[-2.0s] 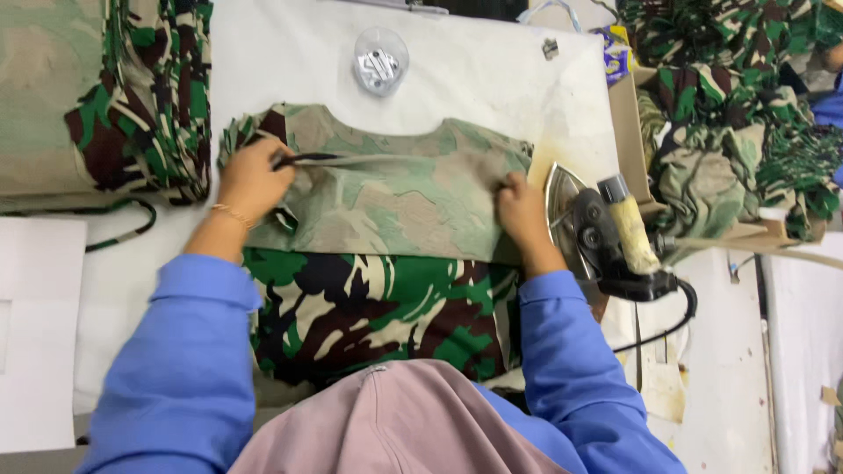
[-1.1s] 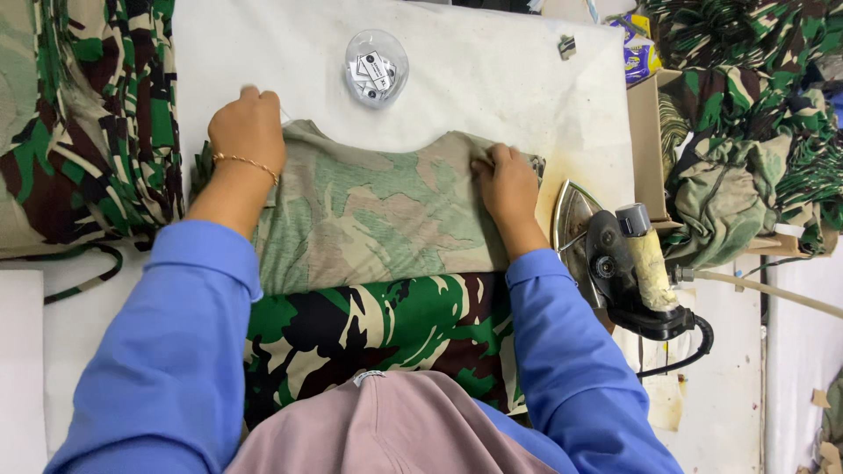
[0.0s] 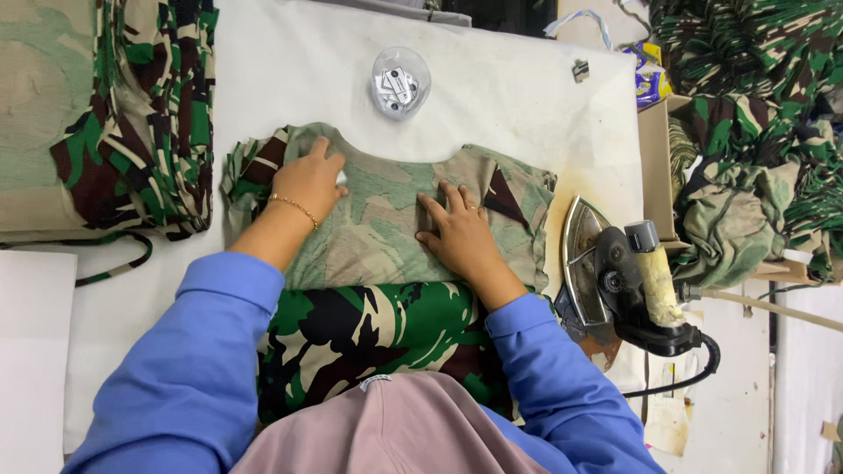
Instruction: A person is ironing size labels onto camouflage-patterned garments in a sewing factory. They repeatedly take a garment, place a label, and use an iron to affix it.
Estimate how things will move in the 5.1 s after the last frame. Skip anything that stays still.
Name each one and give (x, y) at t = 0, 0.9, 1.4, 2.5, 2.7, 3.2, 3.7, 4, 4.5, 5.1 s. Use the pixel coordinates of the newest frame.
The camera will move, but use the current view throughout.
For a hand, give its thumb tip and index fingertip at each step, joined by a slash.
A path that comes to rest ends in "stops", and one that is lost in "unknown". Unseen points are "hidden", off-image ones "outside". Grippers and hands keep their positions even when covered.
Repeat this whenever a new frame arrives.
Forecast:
stack of white size labels: (341, 178) (362, 196) (335, 177) (328, 268) (323, 286) (359, 346) (342, 349) (372, 297) (377, 228) (371, 215)
single white XL label: hidden hidden hidden hidden hidden hidden (418, 343) (424, 294) (418, 241) (397, 200)
left hand: (341, 192)/(335, 174) (362, 205)/(372, 178) (355, 190)/(342, 150) (334, 278)/(334, 262) (323, 276)/(352, 246) (346, 316)/(385, 290) (340, 325)/(352, 320) (402, 305)/(397, 291) (396, 238)/(395, 231) (374, 227)/(374, 216)
right hand: (420, 238)/(422, 198) (401, 225)/(389, 189) (425, 207)/(434, 166) (472, 234)/(470, 195) (460, 234)/(461, 207) (359, 359)/(362, 328) (417, 351)/(419, 353) (421, 306)/(434, 297) (430, 229)/(431, 221) (408, 206)/(415, 190)

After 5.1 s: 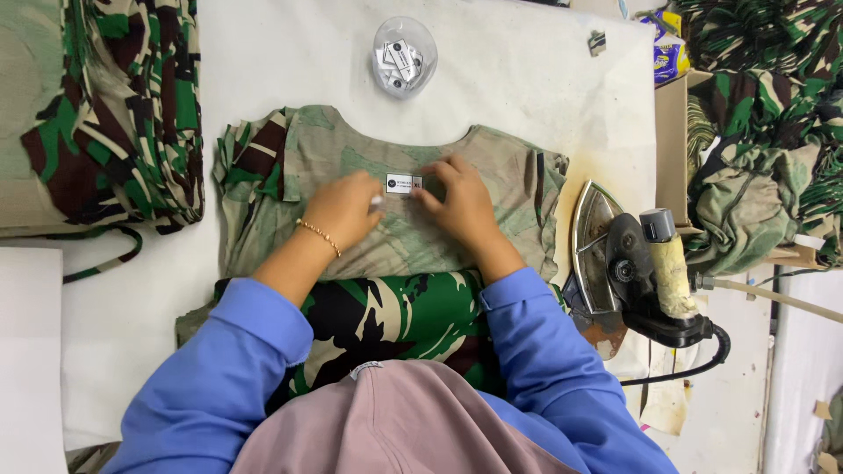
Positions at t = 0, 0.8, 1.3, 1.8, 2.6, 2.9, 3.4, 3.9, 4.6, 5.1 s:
steam iron with taped handle: (637, 269) (637, 269) (637, 269) (625, 265) (471, 212) (609, 239) (652, 262) stops
stack of white size labels: (375, 201) (377, 182) (311, 227) (218, 291) (179, 335) (171, 347) (211, 290) (235, 276) hidden hidden
left hand: (379, 214)/(379, 202) (386, 194)/(385, 170) (326, 217)/(322, 182) (234, 287)/(228, 258) (209, 323)/(197, 296) (201, 334)/(186, 311) (262, 284)/(229, 282) (293, 281)/(267, 272) (276, 251)/(233, 240) (349, 206)/(340, 161)
right hand: (415, 192)/(422, 174) (416, 192)/(417, 169) (565, 203)/(577, 176) (630, 247)/(656, 237) (426, 176)/(465, 159) (596, 188)/(638, 188) (588, 220)/(620, 212) (456, 256)/(485, 204) (464, 254)/(489, 203) (463, 212)/(488, 163)

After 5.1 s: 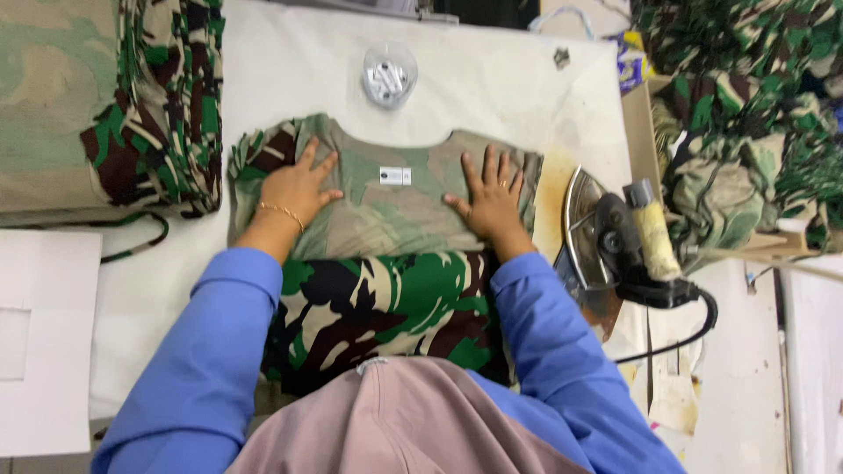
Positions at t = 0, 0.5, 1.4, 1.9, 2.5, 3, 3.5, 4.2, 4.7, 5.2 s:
camouflage shirt panel: (382, 305) (382, 305) (384, 320) (388, 323) (401, 326) (396, 313) (391, 224) (391, 210) (390, 201) (390, 201)
stack of white size labels: hidden hidden hidden hidden hidden (296, 392) (267, 200) (255, 236) (246, 265) hidden
left hand: (342, 193)/(335, 156) (332, 322)/(338, 301) (359, 399)/(356, 378) (342, 381)/(342, 380) (359, 411)/(353, 406) (297, 397)/(301, 382) (293, 206)/(282, 200) (303, 141)/(284, 130) (277, 259)/(254, 248) (309, 314)/(285, 268)
right hand: (444, 198)/(465, 156) (397, 358)/(401, 346) (404, 377)/(411, 373) (425, 382)/(429, 360) (492, 389)/(492, 377) (517, 385)/(508, 363) (510, 202)/(513, 194) (472, 158)/(499, 140) (529, 250)/(549, 224) (523, 262)/(527, 260)

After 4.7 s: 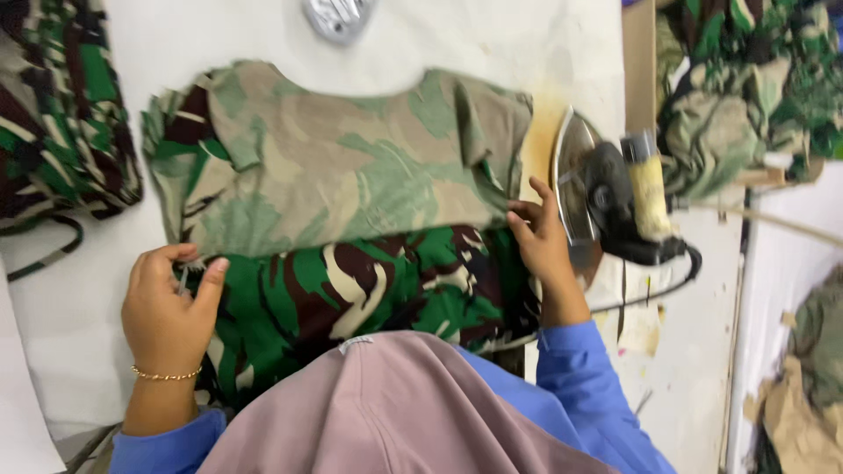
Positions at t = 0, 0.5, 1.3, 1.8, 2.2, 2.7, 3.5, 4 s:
camouflage shirt panel: (369, 287) (364, 286) (344, 287) (357, 281) (381, 281) (366, 286) stops
stack of white size labels: (182, 278) hidden hidden (237, 339) hidden hidden (290, 209) (282, 177)
left hand: (220, 265)/(188, 255) (271, 321)/(233, 272) (278, 317)/(253, 276) (266, 322)/(242, 316) (303, 345)/(268, 318) (284, 379)/(239, 380) (308, 223)/(297, 192) (292, 180)/(289, 155)
right hand: (511, 215)/(532, 183) (504, 227)/(508, 222) (480, 336)/(480, 309) (536, 302)/(542, 299) (573, 280)/(584, 275) (514, 288)/(528, 276) (476, 153)/(484, 147) (443, 137)/(446, 116)

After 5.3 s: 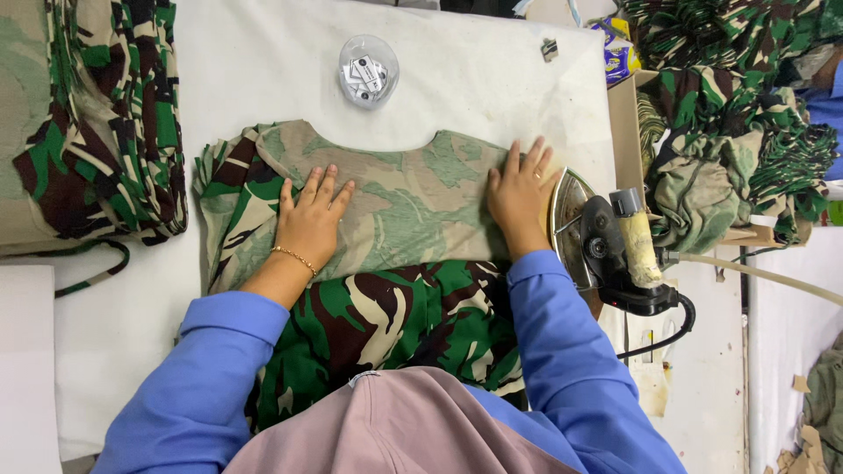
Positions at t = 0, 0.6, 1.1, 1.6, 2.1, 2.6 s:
stack of white size labels: hidden hidden hidden hidden (361, 325) (388, 359)
left hand: (330, 213)/(352, 186) (224, 140)/(213, 124) (190, 150)/(175, 119) (275, 181)/(288, 150) (338, 300)/(372, 258) (367, 337)/(384, 333)
right hand: (490, 171)/(515, 143) (419, 189)/(422, 155) (421, 191)/(423, 155) (422, 187)/(429, 150) (365, 328)/(368, 297) (396, 362)/(394, 342)

